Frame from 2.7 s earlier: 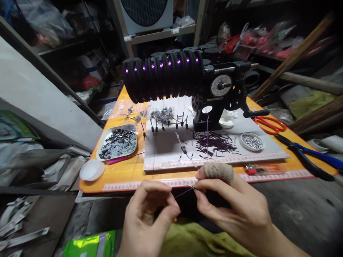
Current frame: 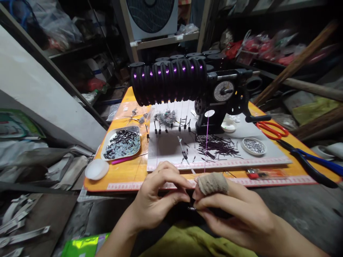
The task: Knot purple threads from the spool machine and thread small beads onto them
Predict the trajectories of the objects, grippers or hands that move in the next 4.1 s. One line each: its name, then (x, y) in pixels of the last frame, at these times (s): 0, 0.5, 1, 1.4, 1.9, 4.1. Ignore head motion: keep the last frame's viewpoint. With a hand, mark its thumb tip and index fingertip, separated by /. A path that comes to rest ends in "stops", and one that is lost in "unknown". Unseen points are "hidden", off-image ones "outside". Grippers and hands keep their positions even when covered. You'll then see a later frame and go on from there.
blue and black handled pliers: (301, 156) (301, 156) (301, 156) (301, 156) (301, 156) (225, 242)
pink-handled threading needle: (125, 160) (125, 160) (125, 160) (114, 164) hidden (148, 215)
purple thread: (207, 141) (195, 142) (192, 144) (196, 140) (198, 140) hidden
small metal swivel: (192, 208) (167, 215) (157, 219) (167, 214) (178, 198) (155, 221)
left hand: (186, 197)/(190, 191) (159, 195)/(159, 193) (138, 182)/(141, 181) (132, 166)/(140, 161) (156, 205)/(164, 199) (152, 225)/(155, 227)
right hand: (204, 207)/(198, 210) (179, 212)/(171, 218) (170, 214)/(162, 219) (179, 212)/(171, 215) (183, 201)/(181, 201) (226, 243)/(210, 212)

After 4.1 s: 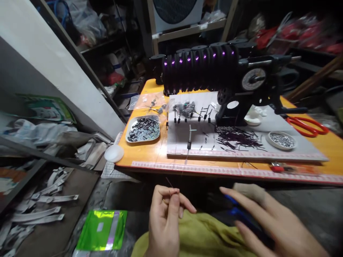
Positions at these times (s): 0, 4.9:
blue and black handled pliers: (244, 217) (336, 151)
red-handled scissors: (304, 126) (217, 223)
small metal swivel: (177, 191) (185, 194)
left hand: (176, 192)/(177, 196) (183, 196)/(186, 196)
right hand: (244, 220)/(230, 192) (214, 219)/(199, 195)

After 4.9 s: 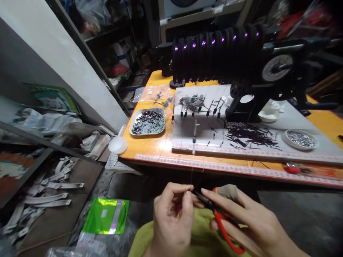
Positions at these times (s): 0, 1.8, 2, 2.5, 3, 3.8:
red-handled scissors: (221, 220) (327, 117) stops
small metal swivel: (190, 189) (197, 189) (200, 196) (200, 201) (197, 205) (183, 97)
left hand: (188, 191)/(192, 192) (199, 187)/(202, 197) (201, 198)/(204, 208) (200, 200)/(203, 215) (184, 161)/(187, 154) (150, 146)/(157, 133)
right hand: (219, 216)/(205, 191) (245, 210)/(233, 189) (213, 198)/(200, 191) (209, 204)/(205, 204) (213, 199)/(202, 203) (189, 100)/(185, 103)

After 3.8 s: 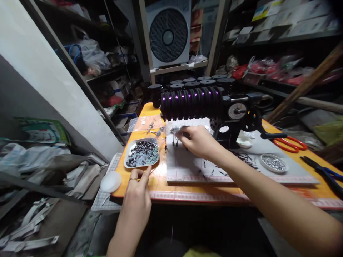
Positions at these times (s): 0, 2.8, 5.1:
left hand: (145, 181)/(152, 166) (168, 211)/(169, 206) unknown
right hand: (179, 135)/(175, 137) (196, 233)/(198, 252) (277, 157)/(272, 161)

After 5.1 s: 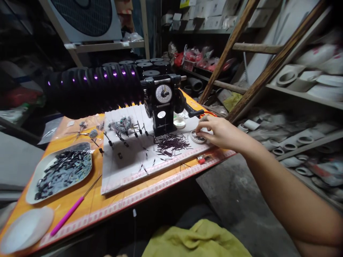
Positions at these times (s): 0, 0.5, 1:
small silver bead: hidden (198, 130) (179, 188)
right hand: (198, 132)/(196, 136) (200, 133)/(199, 135) (181, 188)/(183, 180)

